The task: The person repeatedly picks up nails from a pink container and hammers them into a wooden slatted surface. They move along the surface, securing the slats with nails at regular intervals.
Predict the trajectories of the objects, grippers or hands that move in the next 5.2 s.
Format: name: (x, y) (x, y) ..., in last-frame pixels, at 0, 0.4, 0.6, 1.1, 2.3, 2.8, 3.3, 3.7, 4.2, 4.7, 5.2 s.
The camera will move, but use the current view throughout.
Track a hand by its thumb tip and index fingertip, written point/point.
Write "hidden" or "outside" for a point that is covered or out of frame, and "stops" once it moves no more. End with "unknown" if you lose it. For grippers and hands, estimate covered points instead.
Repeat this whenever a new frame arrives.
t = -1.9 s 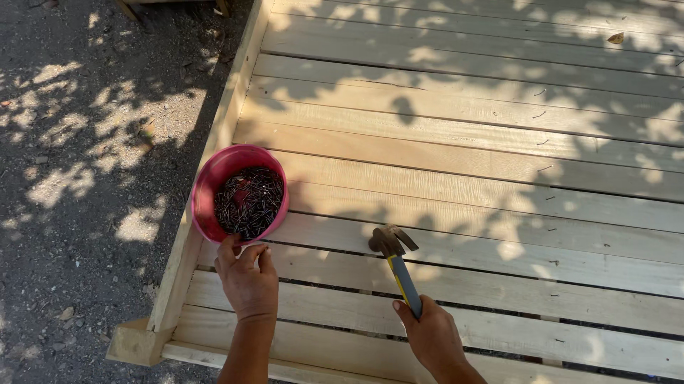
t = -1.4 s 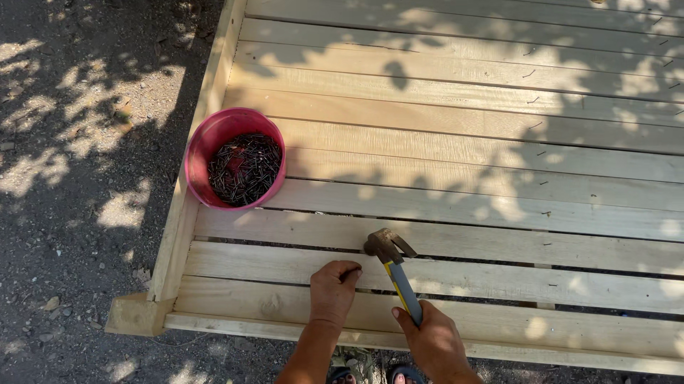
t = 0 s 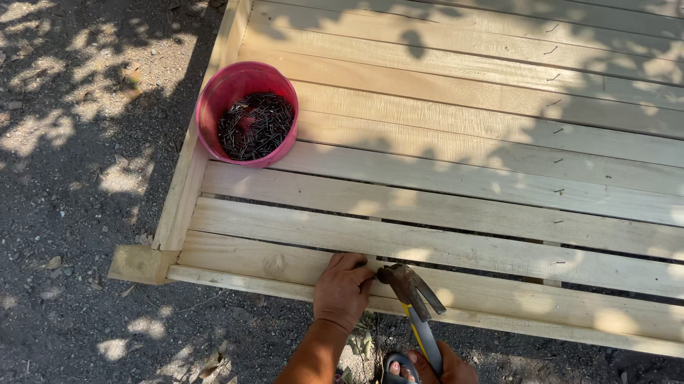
claw hammer with grey and yellow handle: (417, 315) (420, 314) (413, 307) (422, 299) (419, 301) (422, 306) (419, 303) (417, 289) (420, 293) (423, 313) (414, 295)
left hand: (371, 278)/(372, 274) (369, 276)/(371, 273) (368, 277)/(369, 274) (371, 304)/(351, 246) (336, 299)/(339, 247) (348, 300)/(350, 247) (344, 300)/(352, 252) (342, 298)/(348, 243) (347, 305)/(347, 246) stops
right hand: (412, 347)/(422, 346) (412, 348)/(421, 350) (411, 345)/(422, 353) (412, 339)/(424, 341) (413, 338)/(427, 332) (413, 340)/(425, 342) (416, 338)/(425, 342) (412, 326)/(425, 338) (416, 335)/(427, 337) (405, 332)/(422, 332) (403, 332)/(414, 338)

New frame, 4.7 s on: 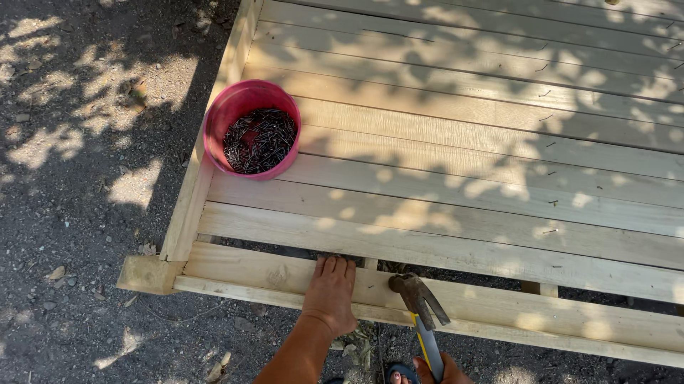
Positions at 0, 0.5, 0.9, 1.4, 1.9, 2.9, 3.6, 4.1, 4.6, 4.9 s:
claw hammer with grey and yellow handle: (423, 322) (414, 304) (420, 322) (413, 313) (412, 310) (411, 314) (413, 327) (418, 327) (410, 328) (407, 325)
left hand: (346, 312)/(348, 258) (344, 314)/(349, 261) (348, 314)/(350, 260) (344, 307)/(349, 257) (346, 310)/(349, 261) (357, 282)/(361, 238) (276, 165)/(268, 158) (276, 151)/(276, 152) (261, 164)/(263, 159) (253, 154)/(255, 144)
right hand: (406, 342)/(423, 342) (404, 342)/(415, 348) (417, 357)/(430, 347) (417, 354)/(428, 353) (414, 345)/(428, 347) (410, 338)/(423, 340) (405, 348)/(416, 343) (412, 351)/(421, 348) (402, 347)/(412, 338) (401, 347)/(409, 344)

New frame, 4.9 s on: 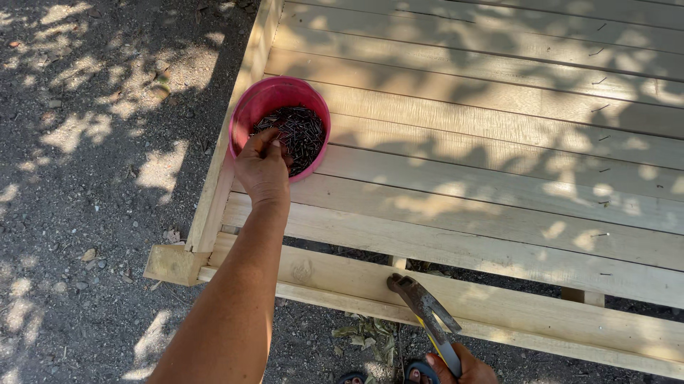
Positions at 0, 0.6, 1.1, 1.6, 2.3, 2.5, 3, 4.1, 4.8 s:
claw hammer with grey and yellow handle: (432, 325) (461, 290) (461, 272) (457, 272) (456, 270) (458, 266) (462, 263) (454, 264) (459, 259)
small metal nail: (280, 132) (386, 231) (402, 227) (404, 223) (409, 229) (410, 228) (406, 228) hidden hidden
left hand: (277, 144)/(280, 133) (382, 238)/(386, 222) (402, 222)/(404, 221) (404, 221)/(403, 219) (408, 230)/(407, 227) (406, 231)/(406, 226) (397, 231)/(400, 225) (398, 244)/(402, 238) (396, 249)/(405, 236)
right hand: (425, 348)/(433, 344) (460, 330)/(468, 336) (460, 308)/(476, 321) (455, 305)/(471, 323) (457, 305)/(469, 324) (456, 304)/(468, 318) (453, 302)/(469, 314) (442, 299)/(445, 316) (446, 295)/(453, 314)

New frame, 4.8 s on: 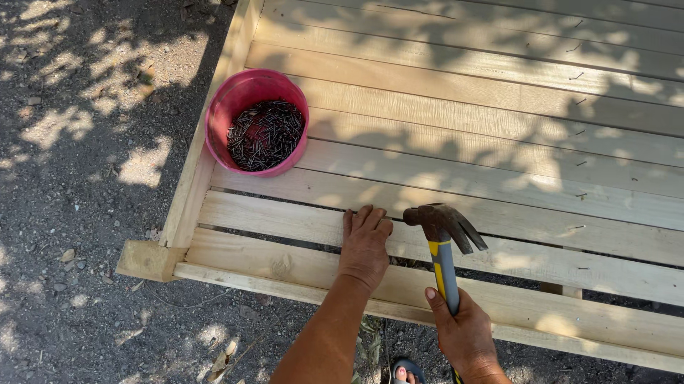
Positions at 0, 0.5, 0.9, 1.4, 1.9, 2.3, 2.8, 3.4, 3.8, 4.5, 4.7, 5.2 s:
claw hammer with grey and yellow handle: (441, 254) (435, 216) (434, 229) (437, 233) (437, 237) (442, 237) (439, 238) (434, 239) (426, 249) (424, 244) (437, 242) (420, 243)
small metal nail: hidden hidden hidden hidden hidden (293, 146) (390, 203) (389, 210) (390, 210) hidden hidden hidden
left hand: (379, 245)/(388, 231) (350, 203)/(353, 182) (289, 148)/(285, 135) (305, 152)/(307, 149) (281, 146)/(279, 130) (292, 144)/(291, 138) (391, 201)/(392, 196) (386, 211)/(389, 207) (387, 211)/(389, 206) (337, 153)/(341, 149) (294, 146)/(286, 134) (297, 144)/(294, 142)
right hand: (429, 289)/(436, 310) (425, 247)/(438, 275) (423, 255)/(436, 277) (426, 260)/(438, 284) (427, 265)/(441, 286) (429, 262)/(445, 277) (426, 265)/(440, 287) (423, 269)/(435, 294) (417, 281)/(426, 297) (419, 280)/(435, 300) (422, 271)/(432, 284) (410, 275)/(425, 288)

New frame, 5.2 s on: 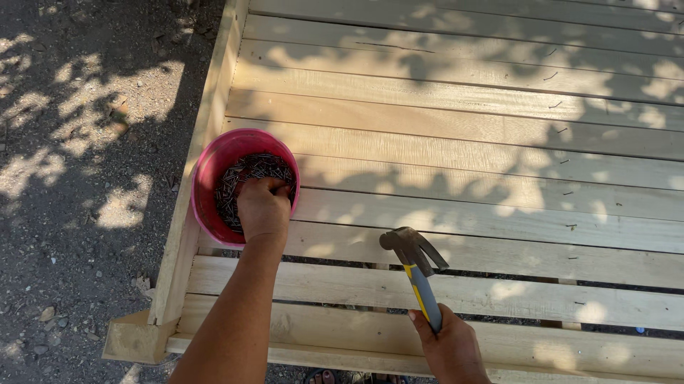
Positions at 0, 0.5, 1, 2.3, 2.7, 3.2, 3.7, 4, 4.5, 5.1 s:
claw hammer with grey and yellow handle: (417, 275) (436, 238) (435, 240) (431, 243) (428, 245) (421, 243) (429, 244) (438, 232) (447, 245) (426, 236)
small metal nail: hidden hidden (298, 170) (384, 213) (386, 213) (385, 212) (359, 204) (384, 211) (391, 217) (372, 200)
left hand: (285, 186)/(282, 184) (266, 185)/(269, 173) (295, 171)/(297, 167) (386, 213)/(386, 212) (385, 211)/(385, 210) (386, 213)/(385, 213) (354, 209)/(360, 200) (379, 220)/(384, 206) (383, 223)/(393, 213) (363, 212)/(368, 202)
right hand: (410, 311)/(426, 321) (424, 269)/(434, 285) (425, 269)/(438, 290) (422, 276)/(432, 296) (424, 280)/(435, 297) (419, 278)/(437, 297) (419, 274)/(441, 285) (430, 268)/(449, 284) (441, 279)/(451, 294) (423, 268)/(439, 290)

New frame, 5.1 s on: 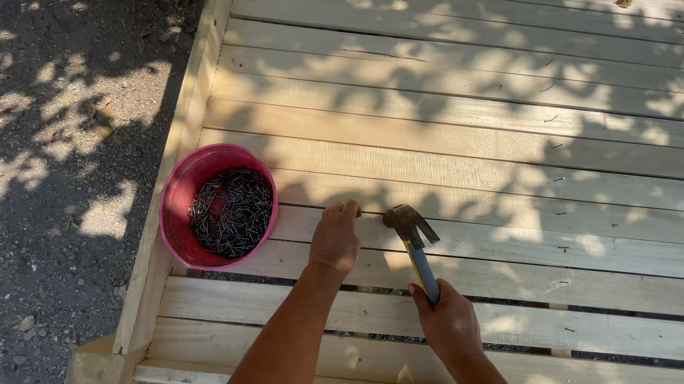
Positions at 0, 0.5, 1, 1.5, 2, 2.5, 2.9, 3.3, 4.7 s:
claw hammer with grey and yellow handle: (415, 252) (415, 253) (414, 253) (415, 254) (408, 258) (406, 252) (401, 251) (405, 250) (427, 225)
small metal nail: (359, 212) (370, 216) (370, 223) (372, 225) (370, 225) (356, 227) (355, 226) (357, 226) hidden
left hand: (350, 225)/(356, 215) (364, 217)/(371, 209) (371, 221)/(372, 219) (372, 225)/(372, 224) (364, 229)/(369, 224) (350, 231)/(356, 228) (352, 231)/(355, 229) (351, 230)/(356, 225) (296, 154)/(298, 147)
right hand: (411, 286)/(427, 309) (411, 287)/(426, 308) (410, 286)/(425, 308) (409, 286)/(423, 305) (407, 297)/(420, 317) (403, 289)/(422, 310) (401, 288)/(418, 303) (402, 289)/(418, 300) (421, 253)/(434, 268)

